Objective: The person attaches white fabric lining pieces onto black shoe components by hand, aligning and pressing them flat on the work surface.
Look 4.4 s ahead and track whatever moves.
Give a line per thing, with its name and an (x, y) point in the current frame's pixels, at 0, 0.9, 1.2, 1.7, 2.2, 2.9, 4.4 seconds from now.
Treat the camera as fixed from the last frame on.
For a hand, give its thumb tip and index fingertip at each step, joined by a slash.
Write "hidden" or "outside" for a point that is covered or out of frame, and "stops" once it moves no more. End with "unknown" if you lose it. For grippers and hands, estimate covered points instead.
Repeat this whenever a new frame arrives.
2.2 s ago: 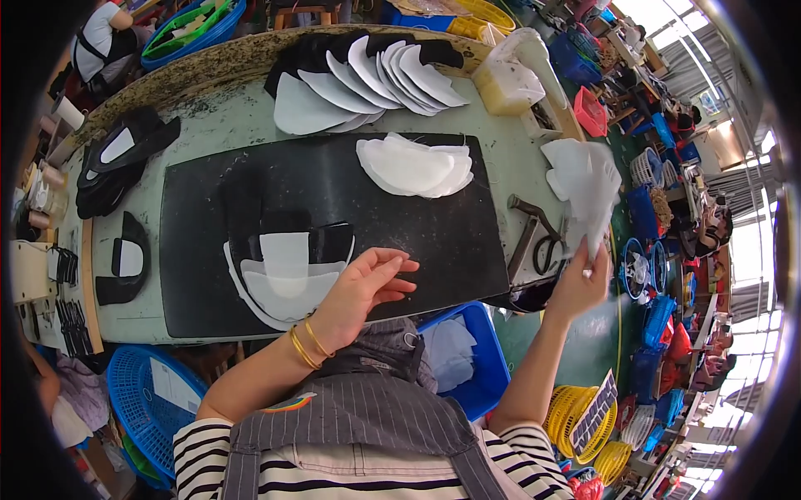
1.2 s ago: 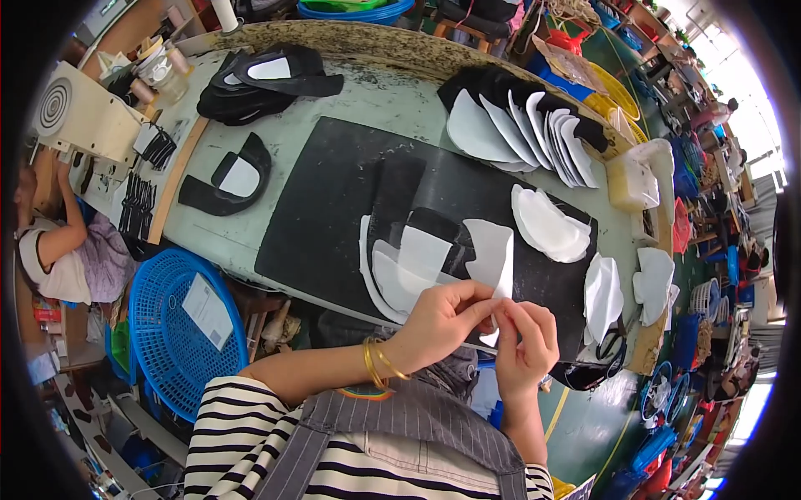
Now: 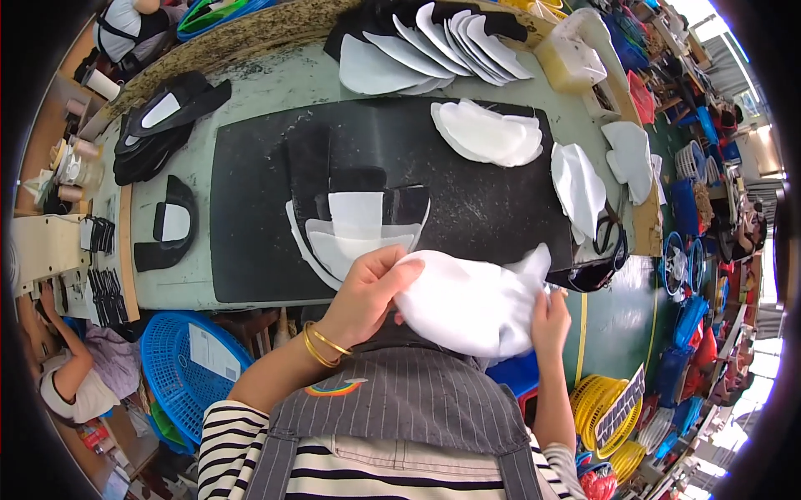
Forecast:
white fabric lining piece: (473, 302) (340, 227) (342, 214) (336, 216) (351, 207) (359, 214) (331, 241)
black shoe upper with white patch: (170, 226) (170, 226) (170, 226) (170, 226) (170, 226) (170, 226) (243, 184)
left hand: (417, 258)/(416, 280) (333, 231)/(333, 221) (322, 215)/(319, 220) (325, 219)/(320, 221) (346, 199)/(334, 172) (320, 178)/(317, 153) (254, 231)/(254, 201)
right hand: (540, 295)/(544, 303) (436, 249)/(457, 247) (412, 243)/(430, 247) (413, 250)/(430, 251) (405, 247)/(423, 251) (410, 244)/(424, 252) (527, 139)/(539, 137)

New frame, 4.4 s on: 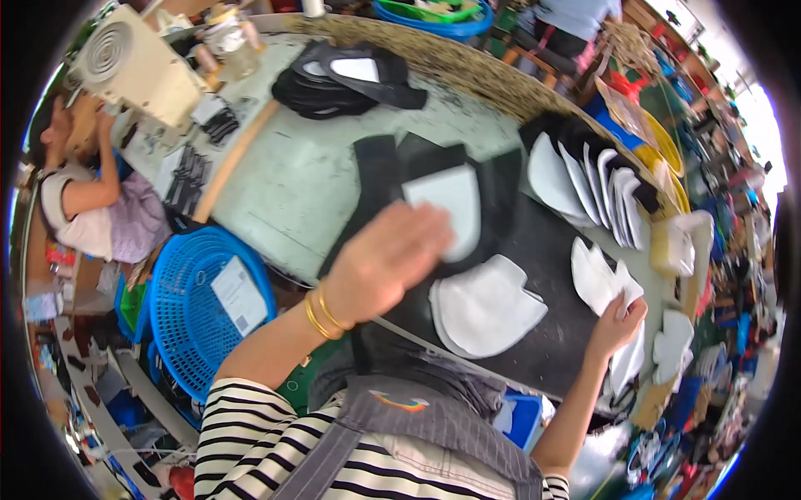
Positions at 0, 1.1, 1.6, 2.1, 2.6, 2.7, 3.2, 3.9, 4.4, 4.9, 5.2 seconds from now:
white fabric lining piece: hidden hidden (629, 340) (631, 349) (555, 309) (551, 309) (558, 317) (554, 366) (555, 396) (496, 311) (485, 309)
black shoe upper with white patch: (441, 212) (489, 297) (489, 297) (489, 297) (489, 297) (489, 297) (489, 297) (489, 297) (489, 297) hidden hidden
translucent half-moon fabric piece: (613, 285) (491, 314) (488, 320) (488, 320) (488, 320) (488, 320) (488, 320) (488, 320) (488, 320) hidden hidden
left hand: (417, 253)/(442, 234) (453, 306)/(466, 277) (473, 377)/(495, 334) (509, 324)/(515, 271) (535, 328)/(539, 324) (530, 321)/(534, 320) (554, 362)/(560, 358) (541, 360)/(517, 364) (513, 426)/(528, 411) (465, 264)/(457, 266) (458, 267)/(444, 269)
right hand: (622, 295)/(629, 298) (492, 324)/(498, 318) (611, 362)/(626, 355) (624, 371)/(625, 372) (528, 355)/(546, 335) (529, 354)/(548, 334) (565, 368)/(577, 355) (583, 367)/(578, 377) (563, 396)/(565, 365) (523, 327)/(530, 313) (510, 324)/(519, 312)

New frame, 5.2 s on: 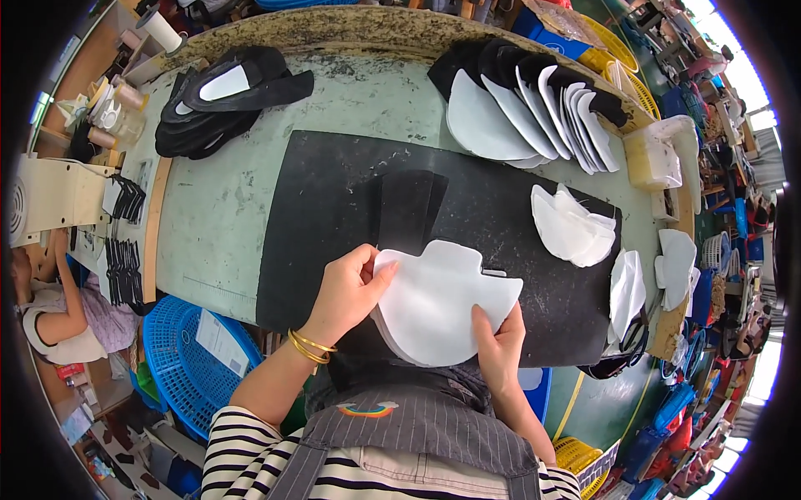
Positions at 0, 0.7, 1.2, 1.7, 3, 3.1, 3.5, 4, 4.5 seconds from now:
white fabric lining piece: (442, 304) (447, 307) (444, 308) (436, 307) (389, 321) (394, 291) (433, 302) (424, 300) (415, 291)
black shoe upper with white patch: hidden hidden hidden hidden (390, 289) (371, 245) hidden hidden hidden
stack of white half-moon pieces: (572, 226) (572, 226) (572, 226) (572, 226) (572, 226) (572, 226) (560, 224) (653, 226) (640, 237)
stack of lined black shoe uppers: (413, 244) (413, 244) (413, 244) (413, 244) (413, 244) (413, 244) (413, 244) (450, 271) (440, 273)
left hand: (395, 267)/(382, 273) (433, 304)/(453, 278) (457, 331)/(473, 273) (448, 333)/(459, 298) (402, 369)/(425, 294) (422, 365)/(451, 294) (422, 322)/(402, 281) (405, 284)/(374, 256) (418, 272)/(401, 227)
right hand: (477, 311)/(485, 293) (473, 312)/(481, 300) (494, 308)/(497, 311) (496, 296)/(518, 274) (608, 257)/(605, 245) (611, 257)/(611, 248) (558, 246)/(580, 208) (640, 232)/(661, 218) (650, 164)/(687, 165)

